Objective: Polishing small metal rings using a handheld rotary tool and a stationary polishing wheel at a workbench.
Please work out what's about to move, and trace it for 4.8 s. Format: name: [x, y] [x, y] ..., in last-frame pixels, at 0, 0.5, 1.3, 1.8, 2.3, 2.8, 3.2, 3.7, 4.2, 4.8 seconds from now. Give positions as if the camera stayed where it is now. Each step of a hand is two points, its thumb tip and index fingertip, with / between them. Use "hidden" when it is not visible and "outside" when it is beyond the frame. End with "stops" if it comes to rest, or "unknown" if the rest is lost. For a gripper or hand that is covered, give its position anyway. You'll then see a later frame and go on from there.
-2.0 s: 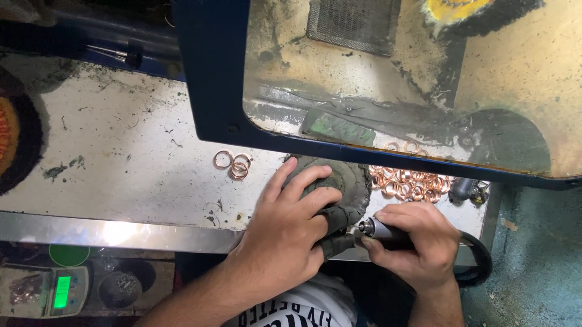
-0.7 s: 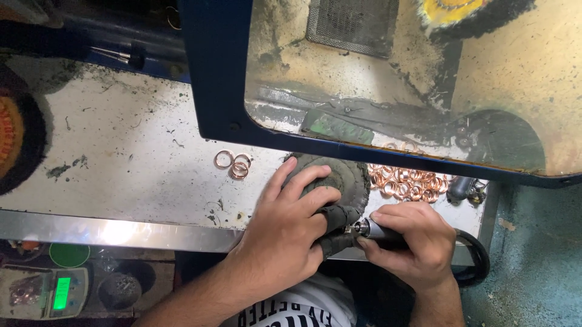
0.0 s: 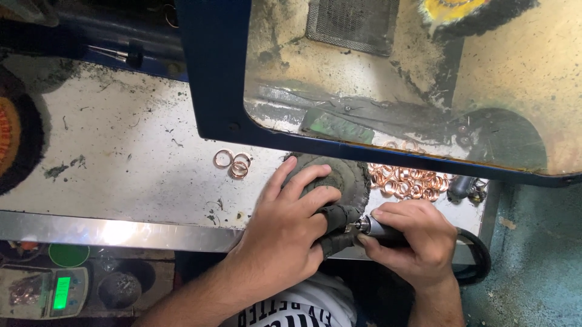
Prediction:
handheld rotary tool: [383, 228] [425, 223] [421, 224] [418, 224] [423, 228] [464, 226] [443, 219] [436, 222] [417, 215] [402, 224]
copper-coloured ring: [348, 228] [349, 228] [353, 229] [233, 168] [235, 157] stops
copper-coloured ring: hidden hidden hidden hidden hidden [413, 205] [413, 205] [413, 205] [379, 208] [376, 218]
left hand: [314, 235]/[319, 234] [319, 240]/[315, 238] [320, 239]/[316, 237] [227, 180]/[214, 168] [240, 195]/[228, 155] [247, 210]/[229, 180] [257, 219]/[243, 183] [322, 241]/[320, 197] [315, 234]/[320, 197] [311, 232]/[318, 197]
right hand: [359, 233]/[378, 214] [400, 221]/[429, 210] [394, 222]/[425, 209] [395, 220]/[422, 208] [397, 221]/[427, 210] [444, 220]/[473, 208] [415, 207]/[440, 202] [384, 216]/[429, 206] [378, 214]/[413, 199] [379, 224]/[391, 209]

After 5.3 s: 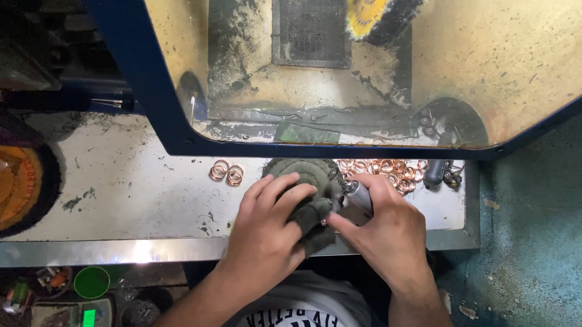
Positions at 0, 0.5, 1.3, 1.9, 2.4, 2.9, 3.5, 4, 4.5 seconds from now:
handheld rotary tool: [360, 197] [380, 202] [377, 196] [373, 194] [374, 173] [373, 170] [371, 194] [384, 224] [359, 219]
left hand: [327, 232]/[318, 206] [311, 234]/[303, 228] [312, 228]/[301, 223] [321, 227]/[307, 217] [313, 227]/[312, 219] [311, 229]/[307, 224] [319, 227]/[305, 220] [298, 234]/[299, 227] [294, 233]/[303, 221]
right hand: [330, 217]/[353, 179] [335, 223]/[369, 185] [334, 218]/[368, 177] [330, 219]/[365, 172] [357, 174]/[387, 181] [356, 169]/[386, 180] [334, 220]/[376, 178] [362, 230]/[381, 210] [340, 227]/[350, 206]

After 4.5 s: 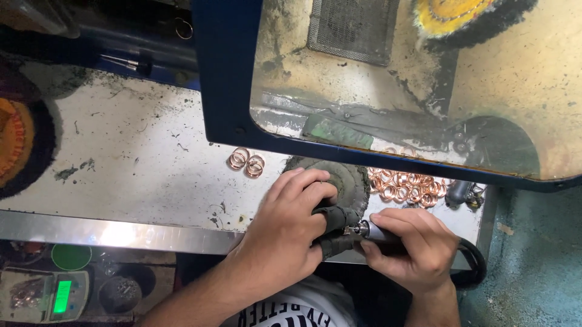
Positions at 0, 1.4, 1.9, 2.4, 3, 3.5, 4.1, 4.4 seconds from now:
left hand: [313, 239]/[325, 227] [311, 241]/[315, 237] stops

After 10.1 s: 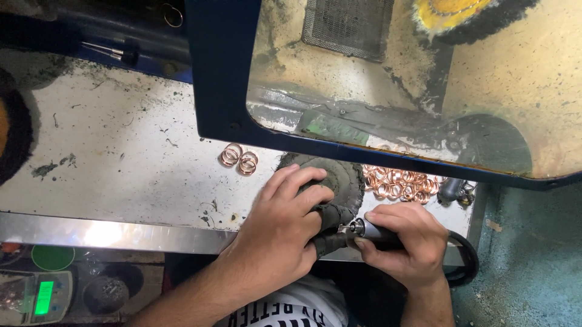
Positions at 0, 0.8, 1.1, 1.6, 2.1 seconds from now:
handheld rotary tool: [378, 231] [378, 230] [377, 232] [378, 232] [402, 230]
right hand: [356, 237]/[370, 216] [355, 237]/[370, 215] [353, 239]/[369, 218] [355, 240]/[369, 217] [374, 235]/[400, 219]

